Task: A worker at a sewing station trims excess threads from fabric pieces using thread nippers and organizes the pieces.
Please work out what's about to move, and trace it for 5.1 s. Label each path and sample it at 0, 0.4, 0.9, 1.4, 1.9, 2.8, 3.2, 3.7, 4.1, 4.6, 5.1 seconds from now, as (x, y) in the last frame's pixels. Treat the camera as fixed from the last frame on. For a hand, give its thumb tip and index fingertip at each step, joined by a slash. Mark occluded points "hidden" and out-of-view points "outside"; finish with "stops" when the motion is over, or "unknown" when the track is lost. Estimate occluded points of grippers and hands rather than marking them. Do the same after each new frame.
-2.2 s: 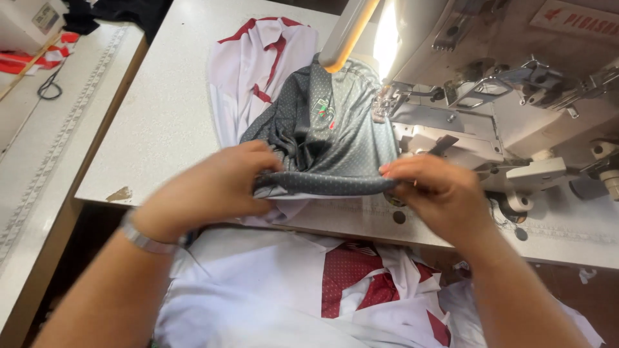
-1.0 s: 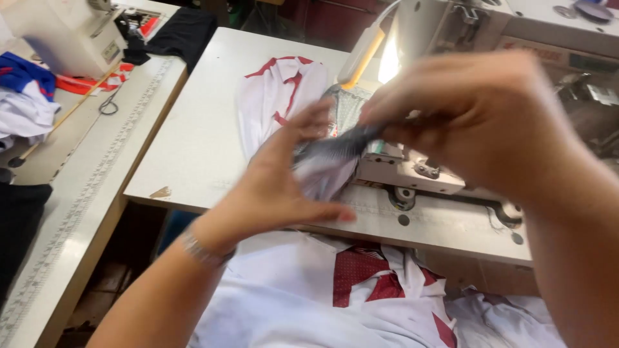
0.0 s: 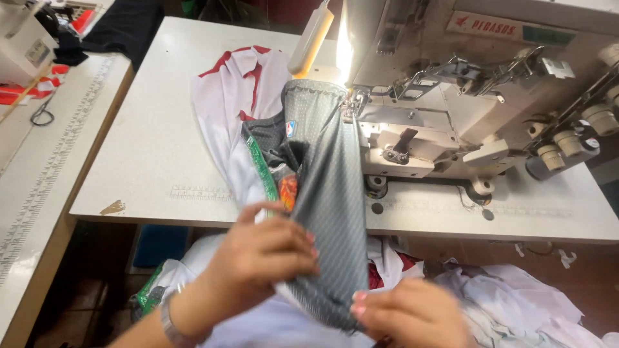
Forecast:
gray dotted jersey: (314, 193) (308, 197) (306, 174) (305, 151) (311, 131) (304, 169) (303, 170) (305, 170) (303, 168) (299, 118) (298, 120)
dark thread nippers: (424, 171) (391, 238) (365, 291) (361, 231) (364, 183) (370, 175) (362, 188) (360, 189) (367, 188) (379, 192) (369, 166)
left hand: (307, 251)/(317, 263) (306, 280)/(307, 289) (307, 232)/(311, 240) (311, 182)/(312, 194) (309, 138)/(314, 152) (326, 271)/(325, 278) (325, 271)/(325, 278) (325, 273)/(325, 280) (328, 270)/(318, 273) (320, 131)/(286, 132) (295, 136)/(290, 140)
right hand: (369, 320)/(357, 310) (347, 333)/(343, 322) (352, 278)/(346, 270) (350, 224)/(345, 218) (347, 181)/(345, 172) (373, 184)/(368, 168) (364, 197)/(359, 180) (361, 198)/(359, 182) (366, 198)/(364, 183) (364, 201)/(371, 182) (358, 175)/(365, 154)

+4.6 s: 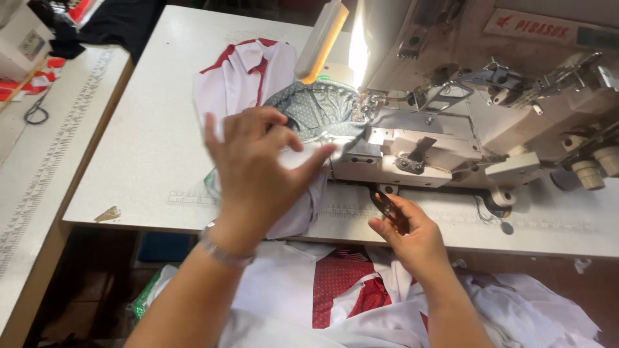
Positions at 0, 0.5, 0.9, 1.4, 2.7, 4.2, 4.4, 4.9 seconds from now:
gray dotted jersey: (305, 130) (304, 132) (299, 132) (295, 146) (260, 155) (269, 154) (271, 154) (271, 149)
dark thread nippers: (390, 211) (381, 186) (343, 162) (400, 195) (357, 255) (387, 198) (384, 197) (385, 184)
left hand: (328, 151)/(290, 150) (300, 154)/(294, 157) (311, 164)/(305, 166) (213, 161)/(182, 145) (325, 140)/(330, 103) (338, 93)/(351, 81) (338, 93)/(350, 84) (337, 87)/(345, 75)
right hand: (374, 222)/(381, 198) (368, 196)/(377, 173) (339, 174)/(347, 149) (376, 197)/(387, 184) (322, 261)/(353, 275) (353, 200)/(376, 213) (351, 197)/(373, 211) (351, 186)/(372, 200)

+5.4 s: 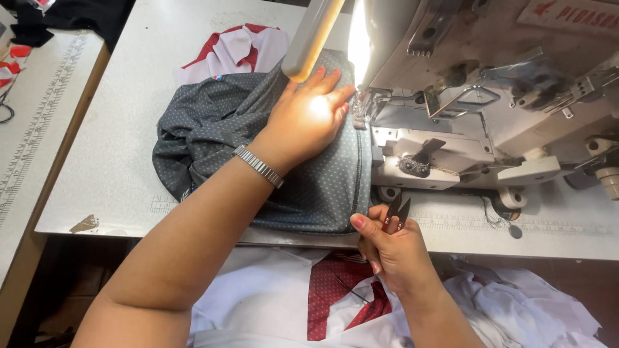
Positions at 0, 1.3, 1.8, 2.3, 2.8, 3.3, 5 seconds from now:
gray dotted jersey: (271, 150) (247, 129) (246, 132) (241, 110) (197, 182) (198, 177) (216, 154)
dark thread nippers: (397, 214) hidden hidden hidden (337, 213) (301, 201) hidden
left hand: (344, 108)/(352, 89) (341, 86)/(334, 64) (335, 80)/(338, 68) (235, 21)/(226, 22) (249, 239)/(265, 250) (254, 236)/(260, 244) (218, 209)/(226, 193)

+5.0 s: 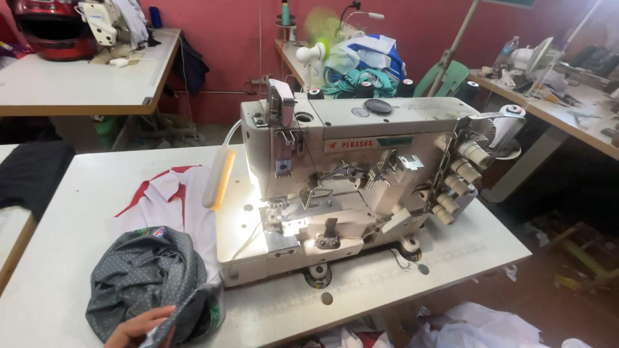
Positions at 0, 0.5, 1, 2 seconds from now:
gray dotted jersey: (155, 285) (154, 293) (141, 293) (133, 299)
left hand: (161, 342)/(168, 322) (166, 316)/(164, 322) (161, 292)/(166, 283) (148, 306)/(159, 289)

